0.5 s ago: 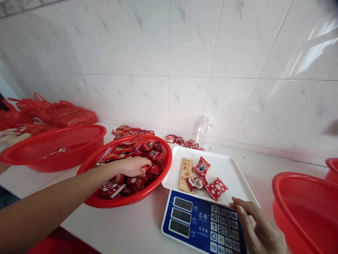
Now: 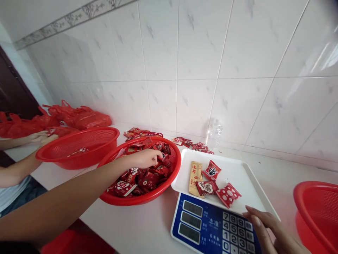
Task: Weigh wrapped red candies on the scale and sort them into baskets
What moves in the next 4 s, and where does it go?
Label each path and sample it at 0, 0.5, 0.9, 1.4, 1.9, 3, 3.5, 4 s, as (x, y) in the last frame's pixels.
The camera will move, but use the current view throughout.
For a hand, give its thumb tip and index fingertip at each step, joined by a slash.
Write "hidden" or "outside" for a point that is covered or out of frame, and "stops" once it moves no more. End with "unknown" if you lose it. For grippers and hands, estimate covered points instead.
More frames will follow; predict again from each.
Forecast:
red candy with black character: (212, 171) (212, 171) (212, 171) (221, 168) stops
long gold snack packet: (195, 178) (195, 178) (195, 178) (201, 164) (198, 171) (198, 171) (198, 171) (189, 175)
dark red packet with white label: (206, 188) (206, 188) (206, 188) (206, 188) (206, 188) (206, 188) (206, 188) (197, 175)
red polka-dot candy packet: (229, 195) (229, 195) (229, 195) (229, 187) (229, 189) (219, 182) hidden hidden
small red candy with round logo: hidden (157, 152) (201, 169) (206, 173) (211, 177) (211, 177) (211, 177) hidden
left hand: (155, 164)/(162, 162) (159, 154)/(159, 158) (202, 163)/(204, 164) (239, 199)/(232, 176) (203, 180)/(208, 158) (181, 200)/(184, 186) (182, 199)/(185, 185) (182, 197)/(184, 185)

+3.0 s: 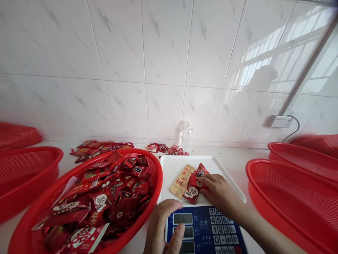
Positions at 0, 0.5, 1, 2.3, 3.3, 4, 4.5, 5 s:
long gold snack packet: (182, 181) (182, 181) (175, 189) (252, 161) (289, 207) stops
dark red packet with white label: (192, 193) (192, 193) (182, 185) (265, 157) (301, 199) stops
red polka-dot candy packet: (204, 186) hidden hidden (217, 187) (204, 184) hidden hidden hidden
left hand: (177, 225)/(177, 206) (177, 224)/(177, 205) (177, 221)/(176, 204) (182, 220)/(183, 206) (179, 218)/(184, 209) (181, 221)/(187, 215) (181, 220)/(186, 215) (181, 223)/(187, 219)
right hand: (204, 187)/(195, 180) (191, 198)/(186, 174) (180, 201)/(173, 176) (255, 153)/(259, 152) (195, 177)/(197, 173) unknown

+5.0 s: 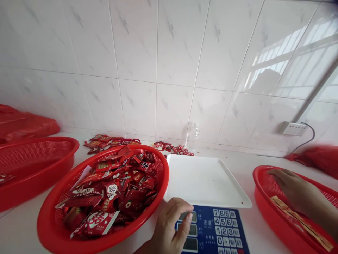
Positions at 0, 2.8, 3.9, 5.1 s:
red polka-dot candy packet: hidden (153, 171) (221, 187) (225, 190)
puffy red wrapped candy: hidden (156, 155) (216, 174) (219, 174)
left hand: (187, 217)/(194, 213) (164, 164)/(162, 156) (229, 181)/(217, 183) (242, 203)/(231, 194)

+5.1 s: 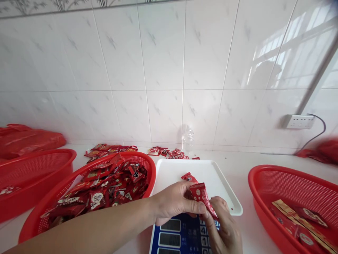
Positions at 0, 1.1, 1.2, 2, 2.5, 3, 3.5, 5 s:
red polka-dot candy packet: (202, 198) (171, 149) (169, 147) hidden hidden hidden hidden hidden
puffy red wrapped candy: (189, 179) (189, 179) (189, 179) (196, 188) stops
left hand: (211, 213)/(206, 203) (179, 149)/(172, 143) (180, 150)/(172, 144) (203, 206)/(206, 183) (149, 172)/(149, 171) (136, 211)/(146, 186) (143, 181)/(145, 180) (144, 195)/(148, 186)
right hand: (204, 212)/(202, 216) (201, 217)/(196, 213) (199, 217)/(195, 212) (200, 225)/(195, 218) (211, 224)/(226, 207) unknown

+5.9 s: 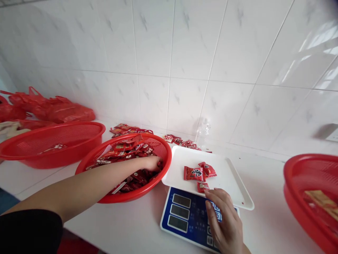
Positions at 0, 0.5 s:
dark red wrapped candy: (160, 164) (173, 146)
left hand: (159, 172)/(163, 168) (175, 151)/(178, 147)

